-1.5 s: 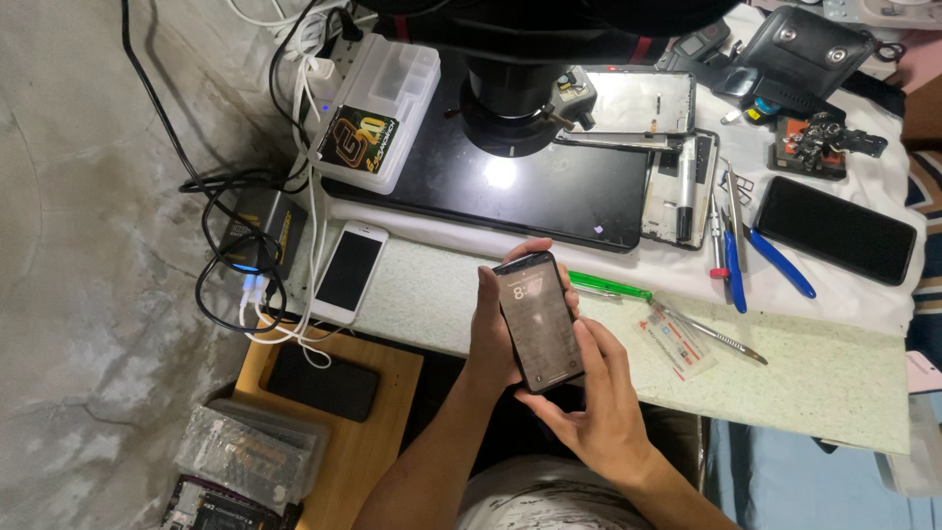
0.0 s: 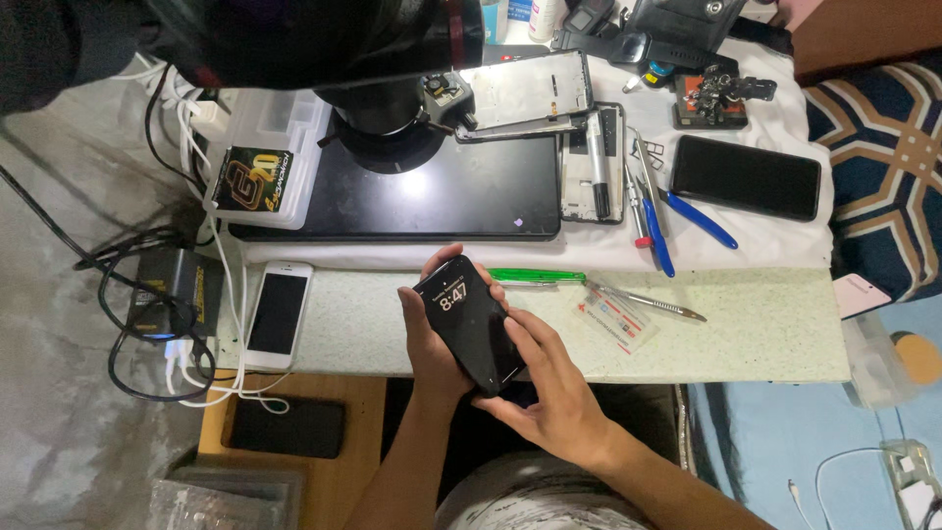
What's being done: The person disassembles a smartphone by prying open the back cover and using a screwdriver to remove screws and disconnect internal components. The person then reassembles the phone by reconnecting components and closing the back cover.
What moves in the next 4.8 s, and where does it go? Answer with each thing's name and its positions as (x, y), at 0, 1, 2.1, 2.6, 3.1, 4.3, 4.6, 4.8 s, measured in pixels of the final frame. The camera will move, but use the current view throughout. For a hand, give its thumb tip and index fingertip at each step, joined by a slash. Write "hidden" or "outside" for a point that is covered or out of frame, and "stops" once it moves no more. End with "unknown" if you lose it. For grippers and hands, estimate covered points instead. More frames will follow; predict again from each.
black smartphone with loose display: (469, 324) (466, 326) (506, 319) (499, 334) (498, 345) (506, 323) stops
left hand: (396, 291)/(457, 249) (382, 298)/(433, 250) (485, 365)/(445, 289) (478, 385)/(444, 305) (475, 395)/(445, 306) (455, 300)/(453, 274) stops
right hand: (480, 407)/(512, 318) (528, 371)/(517, 314) (558, 283)/(551, 278) (547, 303)/(542, 294) (546, 315)/(543, 306) (553, 279)/(555, 256) (569, 278)/(570, 252) (607, 274)/(611, 248)

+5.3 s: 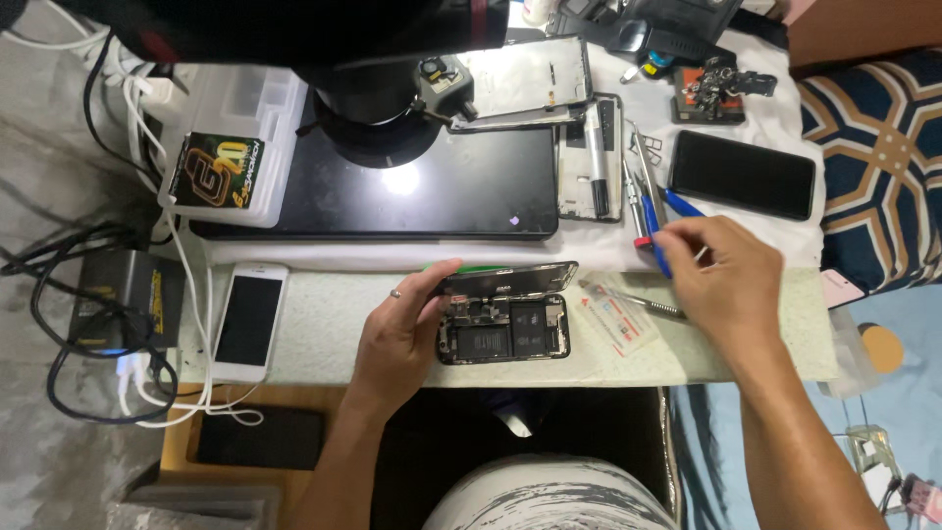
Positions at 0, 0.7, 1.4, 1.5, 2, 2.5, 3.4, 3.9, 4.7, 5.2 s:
black smartphone with loose display: (503, 317) (491, 317) (488, 318) (486, 318) (487, 317) (486, 318) (484, 318) (485, 320) (488, 316) (494, 316)
silver screwdriver with red cap: (636, 208) (645, 204) (580, 312) (560, 312) (539, 311) (535, 312) (500, 315) (500, 313) (512, 307) (542, 304)
right hand: (662, 235)/(669, 229) (651, 229)/(668, 233) (574, 321)/(590, 284) (551, 324)/(559, 288) (532, 324)/(539, 285) (530, 325)/(533, 291) (504, 331)/(505, 303) (499, 331)/(495, 297) (511, 320)/(509, 289) (532, 325)/(529, 289)

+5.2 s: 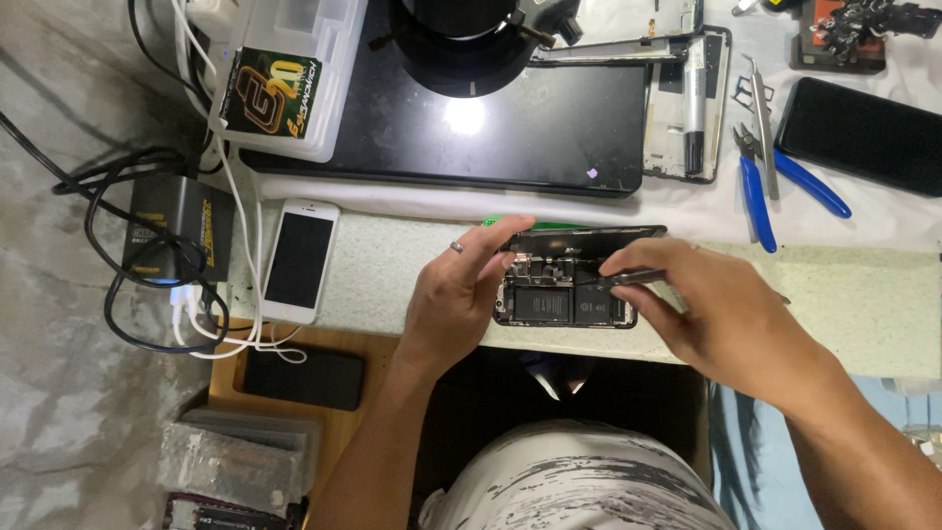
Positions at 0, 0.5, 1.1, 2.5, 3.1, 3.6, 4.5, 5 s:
silver screwdriver with red cap: (633, 277) (812, 226) (707, 165) (796, 259) (801, 227) (778, 233) (775, 240) (760, 296)
blue-handled cutters: (771, 172) (771, 172) (771, 172) (771, 172) (815, 168) (789, 170) stops
large black phone with dark screen: (862, 137) (862, 137) (862, 137) (862, 137) (894, 144) (869, 138) stops
metal tweezers: (764, 130) (764, 130) (764, 130) (764, 130) (796, 134) (771, 127) stops
right hand: (614, 298)/(619, 258) (787, 226)/(811, 220) (707, 173)/(723, 168) (787, 269)/(773, 235) (794, 230)/(797, 195) (774, 268)/(767, 216) (773, 266)/(774, 212) (749, 305)/(752, 272)

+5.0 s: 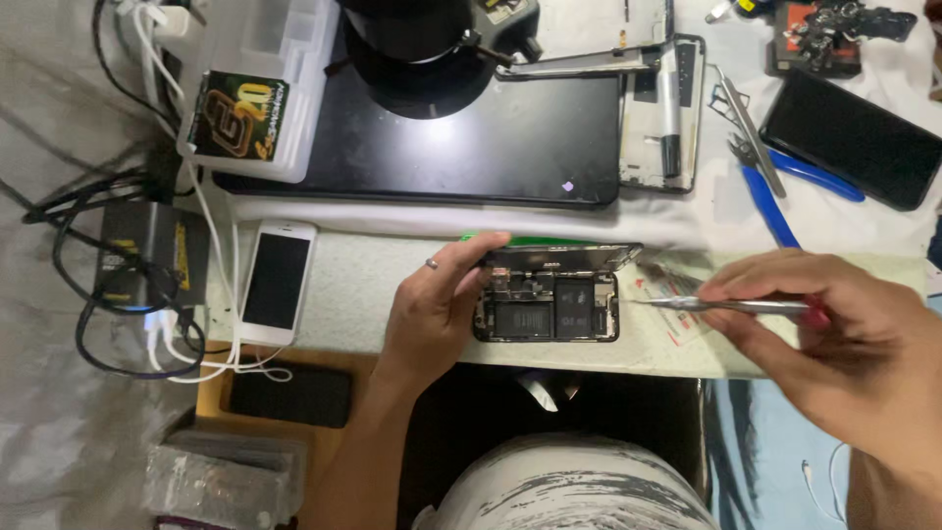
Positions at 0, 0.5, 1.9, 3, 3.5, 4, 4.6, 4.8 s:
silver screwdriver with red cap: (736, 306) (584, 285) (551, 289) (532, 292) (538, 289) (538, 292) (541, 292) (559, 292)
right hand: (727, 316)/(727, 283) (573, 302)/(577, 269) (542, 308)/(546, 271) (545, 311)/(525, 275) (543, 311)/(530, 268) (541, 310)/(530, 268) (543, 310)/(539, 273) (556, 307)/(552, 275)

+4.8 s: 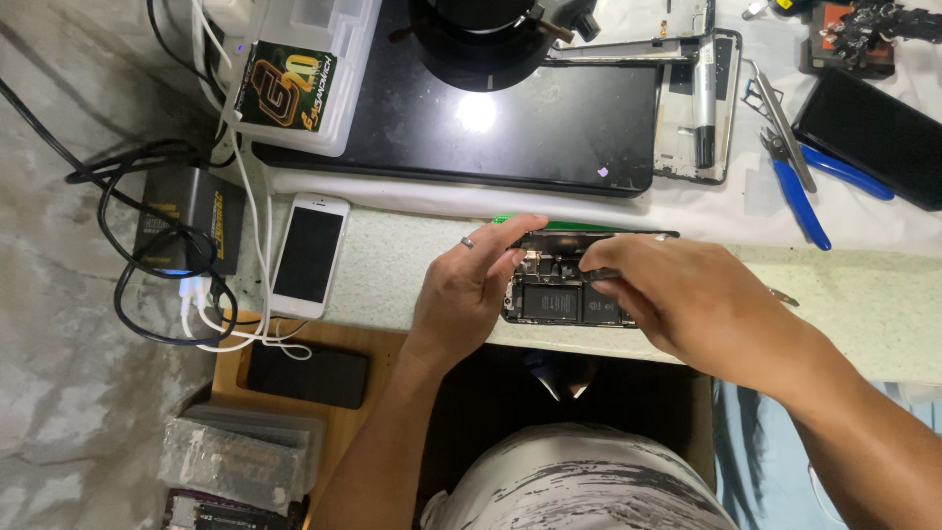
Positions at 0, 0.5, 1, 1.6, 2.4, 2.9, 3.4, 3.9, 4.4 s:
black smartphone with loose display: (574, 283) (589, 284) (595, 285) (594, 285) (594, 286) (596, 284) (575, 281) (566, 280) (565, 283)
silver screwdriver with red cap: (601, 275) (894, 251) (836, 256) (781, 256) (762, 254) (798, 246) (767, 294) (611, 269) (570, 267)
right hand: (596, 290)/(594, 258) (850, 249)/(879, 249) (823, 254)/(842, 247) (778, 265)/(780, 240) (763, 262)/(751, 201) (787, 252)/(807, 226) (755, 305)/(741, 290) (594, 291)/(602, 249) (560, 284)/(561, 253)

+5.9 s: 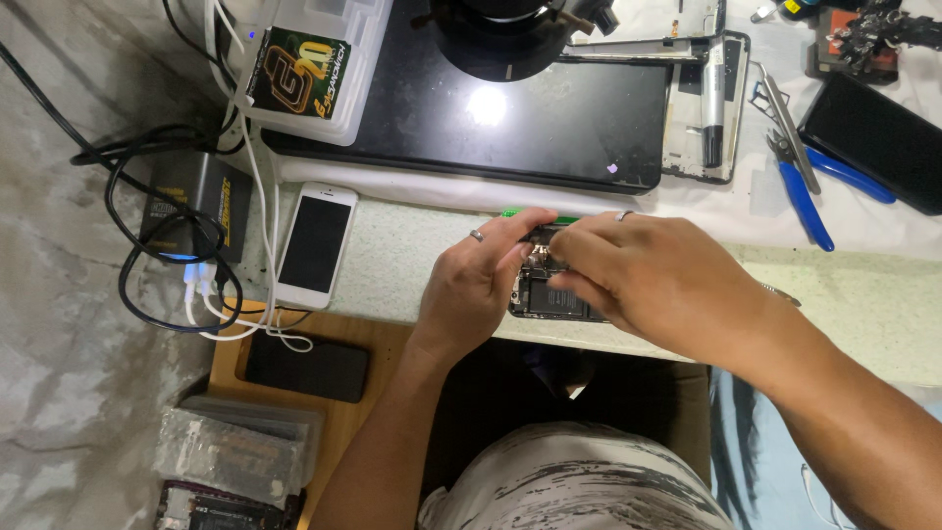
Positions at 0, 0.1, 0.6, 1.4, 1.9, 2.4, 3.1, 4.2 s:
black smartphone with loose display: (578, 277) (578, 277) (576, 277) (578, 277) (578, 277) (583, 279) (604, 278) (603, 278)
silver screwdriver with red cap: (564, 266) (558, 267) (557, 267) (558, 265) (564, 268) (631, 263) (854, 261) (760, 241)
right hand: (562, 280)/(574, 264) (568, 282)/(572, 262) (569, 286)/(549, 252) (567, 283)/(555, 246) (571, 281)/(554, 245) (617, 285)/(621, 252) (842, 258)/(864, 260) (766, 259)/(761, 224)

